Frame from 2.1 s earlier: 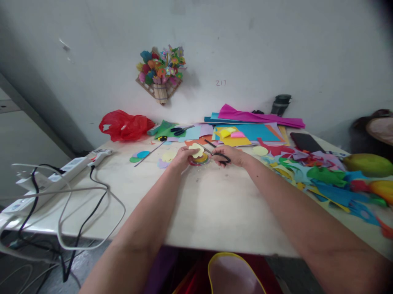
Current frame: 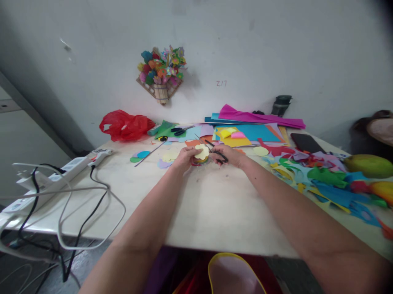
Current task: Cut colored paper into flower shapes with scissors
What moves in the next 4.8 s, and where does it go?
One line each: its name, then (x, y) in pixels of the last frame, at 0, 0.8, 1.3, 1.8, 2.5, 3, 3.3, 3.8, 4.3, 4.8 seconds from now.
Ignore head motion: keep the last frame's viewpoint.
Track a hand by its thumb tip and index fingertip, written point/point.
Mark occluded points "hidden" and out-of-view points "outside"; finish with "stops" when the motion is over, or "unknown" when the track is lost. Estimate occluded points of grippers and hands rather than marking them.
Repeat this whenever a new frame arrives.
right hand: (206, 156)/(212, 158) (207, 157)/(213, 159) (205, 156)/(213, 159) (205, 156)/(214, 159) (209, 161)/(214, 161) stops

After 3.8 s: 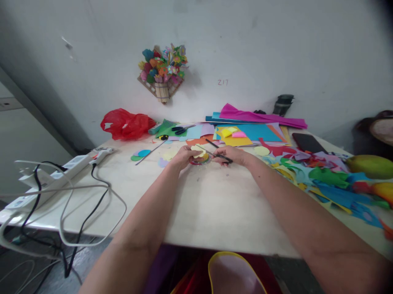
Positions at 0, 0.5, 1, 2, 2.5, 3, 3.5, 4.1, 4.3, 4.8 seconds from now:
pale yellow paper flower: (198, 150) (198, 150) (199, 152) (203, 154) (202, 153) (204, 153) (207, 156) (203, 150) (203, 150) (201, 147)
right hand: (210, 163)/(213, 161) (209, 162)/(212, 162) (208, 162)/(211, 160) (209, 161)/(211, 159) (208, 160)/(210, 158) (210, 153)/(212, 148) (211, 154)/(212, 146) (210, 153)/(212, 147) (209, 153)/(211, 148) (205, 152)/(210, 156)

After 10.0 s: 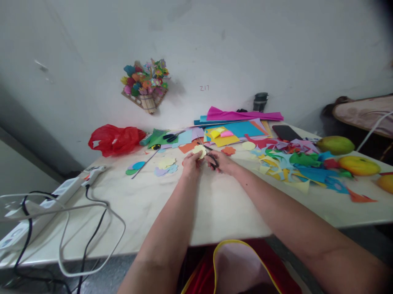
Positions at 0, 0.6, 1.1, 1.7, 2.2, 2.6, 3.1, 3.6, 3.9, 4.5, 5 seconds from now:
black-handled scissors: (209, 154) (209, 153) (212, 150) (215, 149) (212, 150) (215, 148) (215, 148) (211, 151) stops
left hand: (203, 150)/(199, 152) (200, 150)/(195, 155) (205, 154)/(201, 153) (209, 156)/(205, 154) (202, 149)/(198, 151) (207, 152)/(201, 154) (207, 153)/(204, 152) (202, 149)/(199, 149) stops
right hand: (200, 159)/(205, 160) (202, 158)/(206, 159) (205, 157)/(209, 152) (208, 155)/(213, 149) (205, 157)/(208, 152) (207, 152)/(211, 147) (207, 152)/(211, 147) (203, 155)/(208, 157) stops

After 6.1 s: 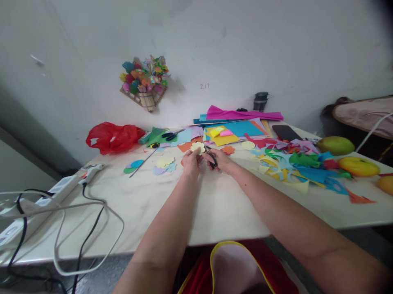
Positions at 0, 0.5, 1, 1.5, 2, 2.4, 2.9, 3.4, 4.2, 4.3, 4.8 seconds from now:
right hand: (199, 155)/(205, 157) (198, 157)/(204, 158) (202, 156)/(208, 160) (206, 159)/(212, 161) (208, 161)/(213, 161) stops

